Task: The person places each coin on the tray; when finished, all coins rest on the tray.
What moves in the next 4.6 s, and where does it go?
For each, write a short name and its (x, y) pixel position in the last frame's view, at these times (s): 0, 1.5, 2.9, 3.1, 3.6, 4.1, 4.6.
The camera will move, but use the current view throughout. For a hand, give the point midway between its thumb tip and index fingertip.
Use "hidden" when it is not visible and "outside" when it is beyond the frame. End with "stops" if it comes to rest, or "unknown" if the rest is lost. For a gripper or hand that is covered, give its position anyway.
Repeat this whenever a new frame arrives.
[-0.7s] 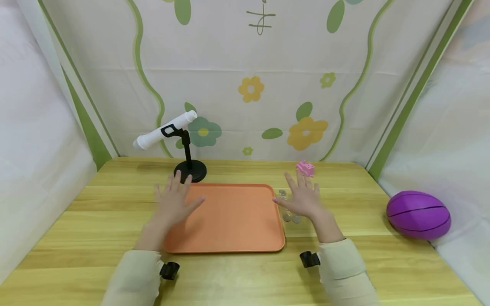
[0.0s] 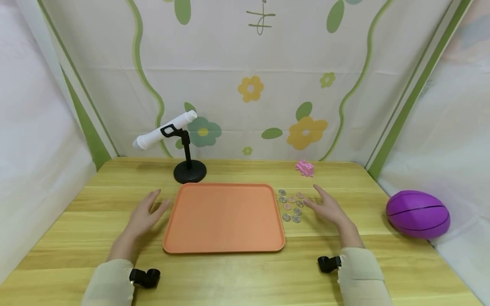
dark silver coin: hidden (308, 204) (308, 197) (301, 190) (260, 178) (217, 183) (196, 193)
left hand: (161, 196) (172, 212) unknown
right hand: (311, 193) (309, 205) (309, 197) (301, 190) (260, 179) (216, 183) (194, 192)

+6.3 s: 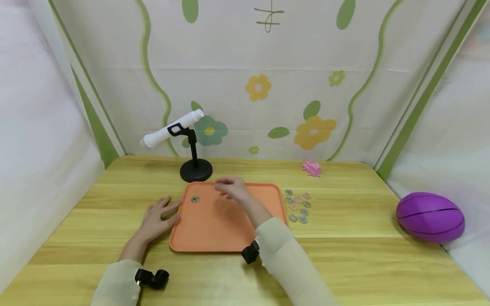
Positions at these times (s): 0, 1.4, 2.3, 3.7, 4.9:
copper coin: (307, 196) (307, 196) (307, 196) (307, 195) (258, 174)
right hand: (214, 185) (313, 188) (308, 195) (310, 193) (258, 171)

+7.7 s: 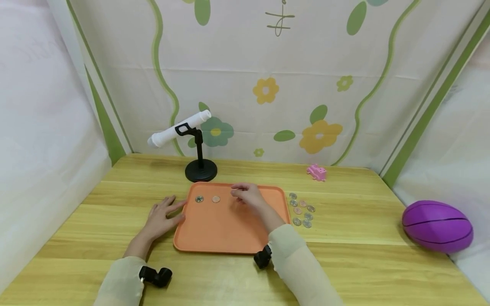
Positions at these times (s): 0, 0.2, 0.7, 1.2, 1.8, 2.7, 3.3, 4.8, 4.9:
brassy silver coin: (311, 208) (311, 208) (311, 208) (311, 208) (311, 208) (311, 208) (311, 209) (305, 194) (300, 191)
right hand: (231, 190) (239, 188) (279, 184) (310, 192) (322, 204) (313, 208) (312, 210) (306, 193) (300, 190)

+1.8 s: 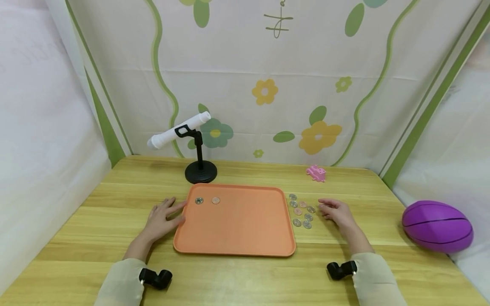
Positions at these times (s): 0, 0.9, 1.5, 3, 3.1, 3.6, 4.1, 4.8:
brassy silver coin: (311, 209) (311, 209) (311, 210) (305, 194) (300, 192) (262, 184) (237, 191) (232, 200)
right hand: (321, 204) (313, 209) (312, 210) (306, 194) (300, 190) (263, 183) (238, 190) (233, 198)

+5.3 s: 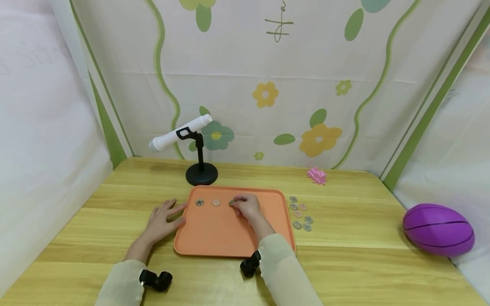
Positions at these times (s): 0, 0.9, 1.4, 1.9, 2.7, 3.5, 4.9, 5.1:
silver coin: (308, 227) (308, 227) (308, 227) (308, 227) (308, 227) (307, 227) (309, 218) (302, 208)
right hand: (232, 202) (252, 193) (282, 194) (308, 209) (310, 226) (308, 228) (309, 218) (301, 209)

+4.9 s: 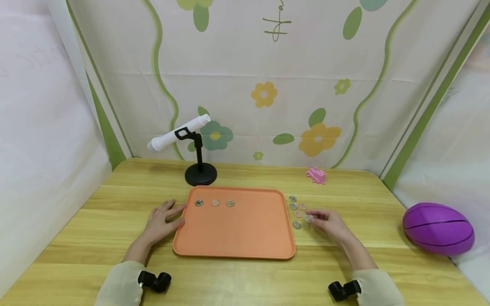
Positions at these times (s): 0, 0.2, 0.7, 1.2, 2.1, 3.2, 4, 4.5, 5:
silver coin: (309, 218) (301, 208) (273, 194) (254, 197) (246, 204) stops
right hand: (309, 218) (301, 208) (274, 193) (254, 196) (246, 203) (267, 194) (300, 214) (299, 223) (296, 226)

